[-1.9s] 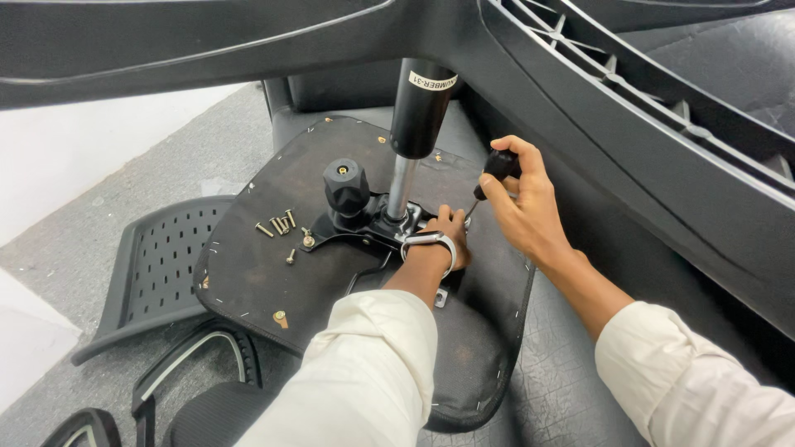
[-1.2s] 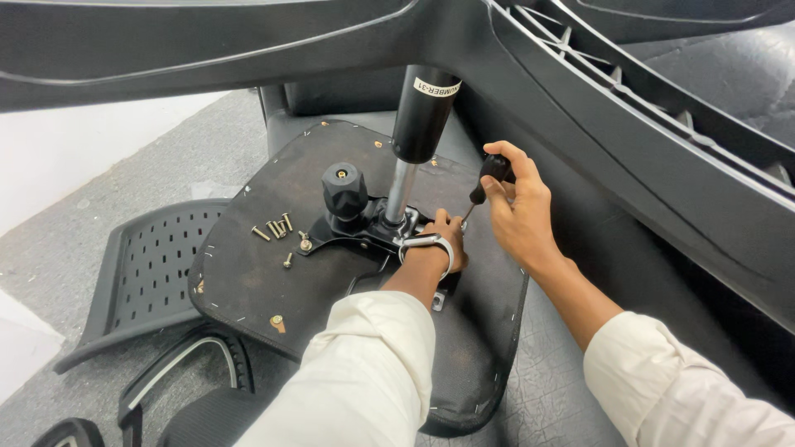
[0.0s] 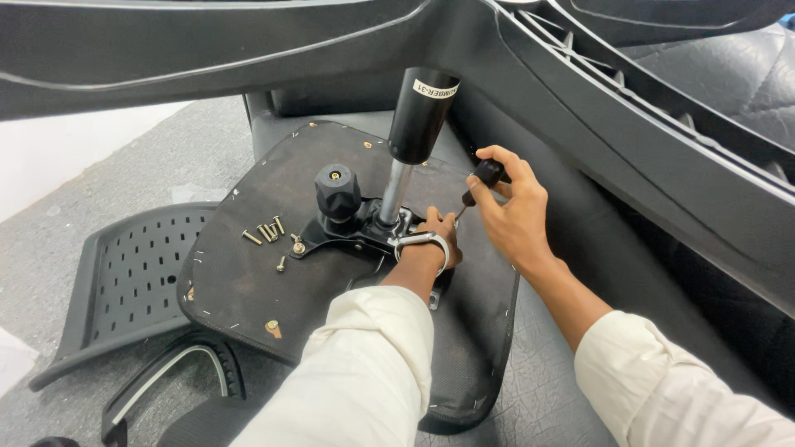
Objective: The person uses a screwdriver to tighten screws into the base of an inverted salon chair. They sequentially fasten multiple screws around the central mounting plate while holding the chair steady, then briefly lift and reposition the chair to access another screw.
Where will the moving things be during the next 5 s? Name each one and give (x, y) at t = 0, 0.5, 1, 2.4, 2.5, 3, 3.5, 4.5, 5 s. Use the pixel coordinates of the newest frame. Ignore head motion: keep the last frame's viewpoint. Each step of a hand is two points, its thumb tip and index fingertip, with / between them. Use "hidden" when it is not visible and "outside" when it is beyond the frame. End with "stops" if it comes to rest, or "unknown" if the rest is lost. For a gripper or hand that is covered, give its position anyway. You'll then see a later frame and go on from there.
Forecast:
right hand: (473, 180)/(482, 154) (498, 182)/(503, 150) (479, 173)/(486, 139) (472, 182)/(490, 154) (471, 177)/(484, 150) (494, 179)/(495, 150) (477, 174)/(489, 161) (501, 172)/(505, 140) (475, 174)/(486, 147)

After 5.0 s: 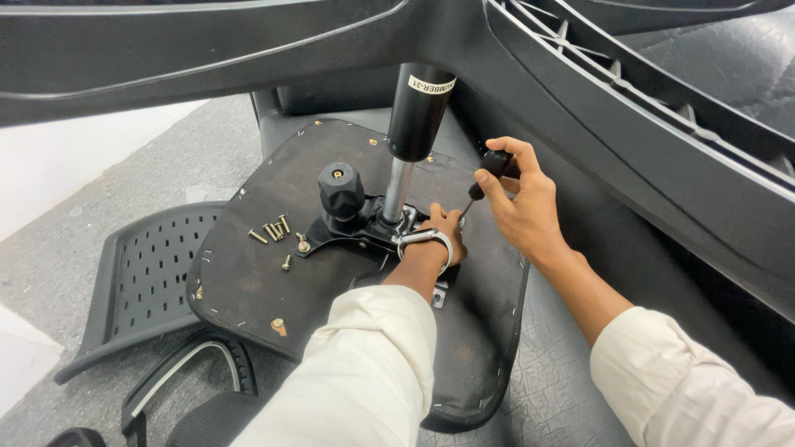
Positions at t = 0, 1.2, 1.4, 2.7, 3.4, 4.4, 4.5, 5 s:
right hand: (479, 171)/(489, 144) (486, 173)/(490, 139) (477, 182)/(479, 140) (487, 172)/(488, 146) (489, 171)/(486, 145) (469, 174)/(481, 172) (470, 175)/(481, 166) (476, 179)/(486, 159)

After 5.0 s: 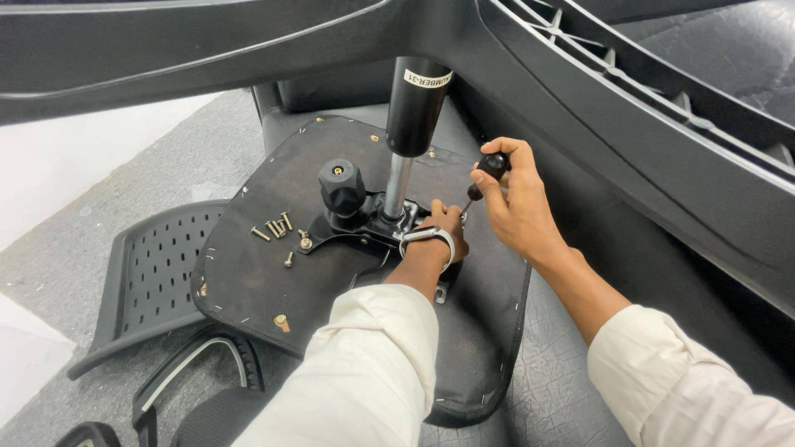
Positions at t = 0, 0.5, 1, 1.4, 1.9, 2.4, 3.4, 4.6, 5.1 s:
black-handled screwdriver: (483, 181) (479, 182) (480, 180) (472, 182) (477, 184) (485, 178) (483, 181) (493, 157) (488, 151)
black swivel chair with star base: (393, 217) (393, 217) (393, 217) (393, 217) (393, 217) (393, 217) (392, 209) (389, 172) (384, 152)
small metal screw: (463, 219) (463, 219) (462, 218) (464, 223) (467, 224) (467, 223) (476, 205) stops
left hand: (458, 248)/(454, 218) (455, 249)/(455, 220) (455, 251)/(455, 221) (454, 258)/(457, 220) (452, 262)/(455, 222) (440, 240)/(444, 229) (248, 314)/(251, 319) (240, 241)/(240, 240) (231, 200)/(236, 211)
right hand: (478, 173)/(488, 152) (474, 176)/(481, 156) (477, 171)/(482, 147) (464, 178)/(464, 151) (470, 180)/(472, 152) (482, 173)/(487, 144) (479, 174)/(481, 146) (502, 143)/(507, 112) (519, 124)/(519, 112)

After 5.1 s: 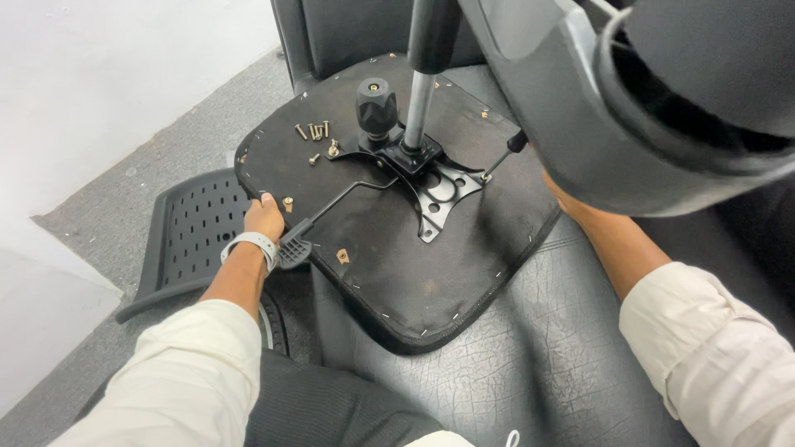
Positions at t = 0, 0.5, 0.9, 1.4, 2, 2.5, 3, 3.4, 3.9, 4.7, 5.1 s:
black-handled screwdriver: (514, 144) (519, 142) (524, 140) (531, 138) (548, 175) (548, 172) (545, 182) (551, 212) (540, 196) (524, 158) (521, 154)
small metal screw: (484, 178) (484, 178) (484, 178) (484, 178) (484, 178) (484, 178) (484, 178) (484, 178) (484, 178) (501, 210) (499, 207)
left hand: (264, 195)/(270, 205) (261, 162)/(261, 176) (254, 160)/(264, 175) (281, 231)/(300, 230) (333, 222)/(303, 250) (327, 223)/(293, 239) (315, 227)/(283, 244) (312, 216)/(279, 228) (334, 199)/(298, 191) (476, 218)/(469, 197) (477, 216)/(475, 200)
right hand: (548, 116)/(549, 104) (537, 118)/(548, 99) (545, 121)/(556, 135) (527, 129)/(541, 116) (517, 160)/(550, 139) (525, 187)/(556, 152) (513, 200)/(544, 172) (521, 227)/(566, 197) (528, 163)/(536, 166) (529, 144)/(546, 119) (524, 143)/(541, 116)

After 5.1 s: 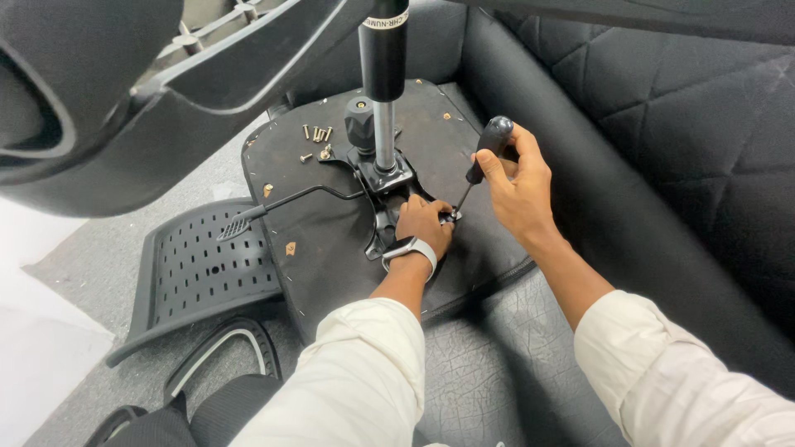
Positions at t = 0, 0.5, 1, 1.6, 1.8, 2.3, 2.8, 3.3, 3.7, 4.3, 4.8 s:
small metal screw: (455, 215) (454, 211) (452, 210) (453, 210) (455, 211) (458, 211) (448, 214) (434, 218) (431, 216) (422, 216) (423, 216)
right hand: (481, 153)/(496, 125) (482, 154)/(497, 129) (486, 150)/(499, 126) (480, 150)/(492, 120) (487, 147)/(504, 104) (475, 147)/(492, 106) (474, 147)/(481, 105) (481, 148)/(487, 96) (473, 141)/(489, 109) (466, 145)/(484, 115) (474, 139)/(488, 97)

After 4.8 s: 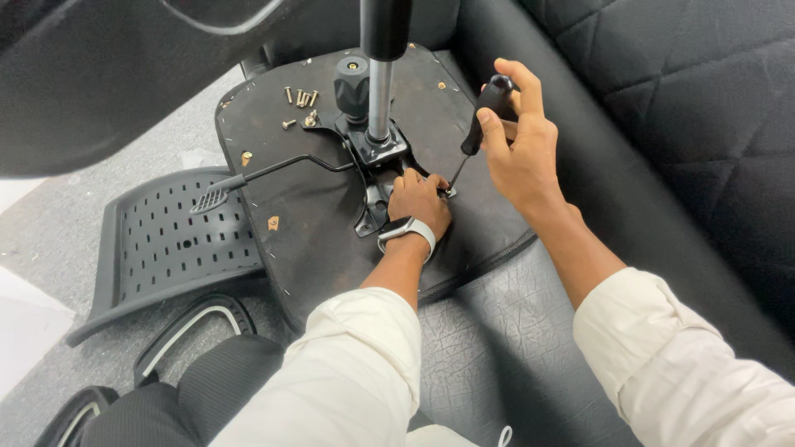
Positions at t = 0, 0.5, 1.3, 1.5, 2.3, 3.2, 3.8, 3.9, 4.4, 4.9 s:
right hand: (483, 111)/(503, 63) (474, 106)/(485, 75) (479, 120)/(489, 79) (480, 124)/(488, 74) (483, 122)/(484, 79) (471, 126)/(498, 84) (485, 123)/(498, 78) (485, 126)/(494, 84) (461, 121)/(472, 92) (483, 120)/(484, 77)

